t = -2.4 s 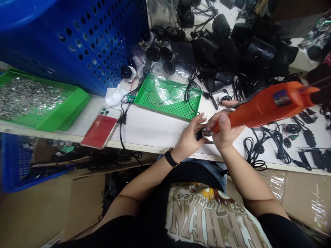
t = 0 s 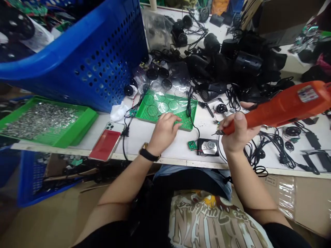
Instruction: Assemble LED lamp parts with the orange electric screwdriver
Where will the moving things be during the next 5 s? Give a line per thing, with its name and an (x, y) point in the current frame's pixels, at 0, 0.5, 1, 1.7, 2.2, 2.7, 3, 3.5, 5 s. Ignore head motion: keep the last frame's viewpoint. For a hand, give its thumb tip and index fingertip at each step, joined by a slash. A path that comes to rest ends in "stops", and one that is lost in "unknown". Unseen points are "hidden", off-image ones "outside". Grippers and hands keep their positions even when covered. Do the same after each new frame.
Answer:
orange electric screwdriver: (279, 109) (275, 117) (288, 141) (273, 160) (259, 124) (243, 119) (288, 122) (264, 126) hidden
white LED module with green circuit board: (209, 147) (209, 147) (209, 147) (209, 147) (207, 147) (205, 148) (210, 145) (211, 146) (194, 145)
left hand: (181, 123)/(182, 123) (188, 120)/(187, 122) (203, 144)/(199, 135) (209, 156)/(205, 148) (210, 149)/(209, 138) (209, 148)/(207, 142) (211, 148)/(210, 139) (215, 147)/(213, 142) (197, 141)/(198, 136)
right hand: (238, 113)/(243, 108) (234, 120)/(238, 113) (268, 137)/(264, 128) (260, 159)/(257, 142) (215, 132)/(217, 129) (199, 136)/(205, 130) (240, 127)/(240, 120) (233, 129)/(235, 126) unknown

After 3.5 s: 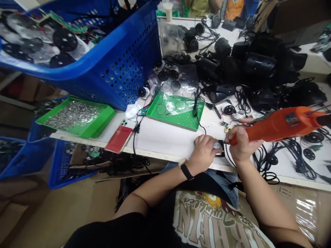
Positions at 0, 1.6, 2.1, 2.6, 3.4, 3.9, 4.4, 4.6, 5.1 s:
orange electric screwdriver: (274, 126) hidden (321, 147) (280, 105) (227, 50) (227, 50) (282, 87) (305, 103) (302, 138)
white LED module with green circuit board: (217, 146) (199, 143) (217, 149) (214, 149) stops
black perforated disc: hidden hidden hidden hidden hidden (194, 94) (183, 117) (214, 147) (216, 148)
left hand: (221, 148)/(219, 143) (201, 139)/(204, 135) (224, 140)/(221, 140) (164, 81)/(153, 78) (164, 85)/(154, 69) (198, 107)/(196, 84) (196, 129)/(188, 113) (216, 155)/(214, 141) (217, 156)/(219, 144)

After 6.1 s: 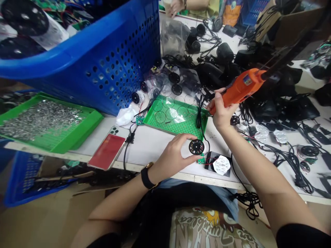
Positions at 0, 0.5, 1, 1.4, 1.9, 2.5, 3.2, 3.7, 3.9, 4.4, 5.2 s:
orange electric screwdriver: (238, 90) (234, 91) (326, 164) (330, 182) (319, 181) (318, 176) (317, 172) (316, 169) (319, 163) (329, 161) (329, 163)
black perforated disc: (197, 147) (190, 149) (221, 166) (226, 164) (225, 165) (226, 164) (224, 165) stops
left hand: (201, 156)/(198, 139) (195, 158)/(190, 143) (223, 175)/(223, 159) (227, 173)/(227, 161) (228, 171)/(228, 161) (224, 170)/(227, 161) (223, 170)/(224, 151) (223, 171)/(223, 151) (223, 171)/(223, 150) (223, 172)/(221, 151) (224, 171)/(222, 153)
right hand: (217, 93)/(217, 93) (216, 94)/(216, 93) outside (326, 181)/(318, 162) (296, 175)/(292, 160) (278, 171)/(278, 161) unknown

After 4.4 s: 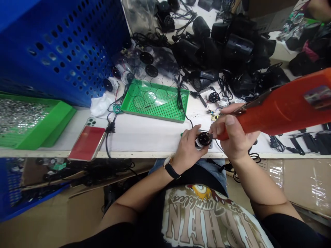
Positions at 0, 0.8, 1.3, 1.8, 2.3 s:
orange electric screwdriver: (279, 110) (283, 113) (289, 109) (286, 115) (285, 93)
left hand: (205, 145)/(201, 125) (206, 145)/(202, 128) (208, 145)/(205, 133) (209, 144)/(206, 134) (207, 145)/(202, 127)
right hand: (225, 118)/(224, 113) (228, 120)/(225, 116) (230, 118)/(229, 109) (229, 120)/(227, 116) (241, 102)/(246, 90)

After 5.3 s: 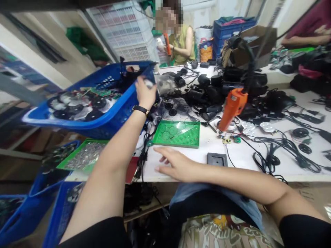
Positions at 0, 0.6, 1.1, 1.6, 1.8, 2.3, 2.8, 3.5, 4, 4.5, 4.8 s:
white LED module with yellow circuit board: hidden hidden hidden hidden hidden hidden hidden hidden hidden (260, 134) (244, 159)
black power cord: (265, 160) (265, 160) (261, 151) (258, 153) (253, 152) (251, 151) (263, 147) (271, 148) (273, 166) stops
right hand: (155, 168)/(151, 148) (278, 163)/(274, 159) (254, 147)/(252, 142) (252, 149)/(248, 145) (247, 149)/(245, 146) (247, 147)/(243, 144) (263, 143)/(259, 140) (250, 140)/(247, 132) (228, 132)/(227, 124) (273, 134)/(256, 131) (258, 159)/(239, 160)

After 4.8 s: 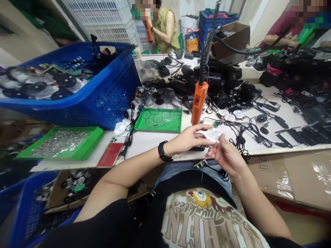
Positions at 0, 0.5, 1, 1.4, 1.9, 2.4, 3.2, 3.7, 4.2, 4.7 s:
clear plastic bag of black discs: (159, 100) (159, 100) (159, 100) (159, 100) (159, 100) (159, 100) (159, 100) (158, 99) (155, 89) (149, 109)
white LED module with yellow circuit board: (213, 135) (202, 158) (197, 159) (193, 143) (180, 130) (191, 138) (195, 141) (192, 140) (187, 138) (187, 138)
left hand: (214, 144)/(216, 128) (201, 177)/(202, 146) (194, 174)/(198, 149) (190, 147)/(193, 138) (180, 132)/(180, 125) (190, 142)/(191, 132) (173, 128)/(176, 122) (150, 97)/(145, 89) (150, 82)/(143, 87) (158, 109)/(152, 105)
right hand: (222, 133)/(209, 137) (212, 178)/(215, 152) (207, 176)/(209, 165) (202, 155)/(199, 152) (197, 153)/(197, 139) (202, 167)/(198, 169) (206, 147)/(205, 134) (195, 146)/(195, 136) (182, 130)/(179, 118) (159, 107)/(162, 108)

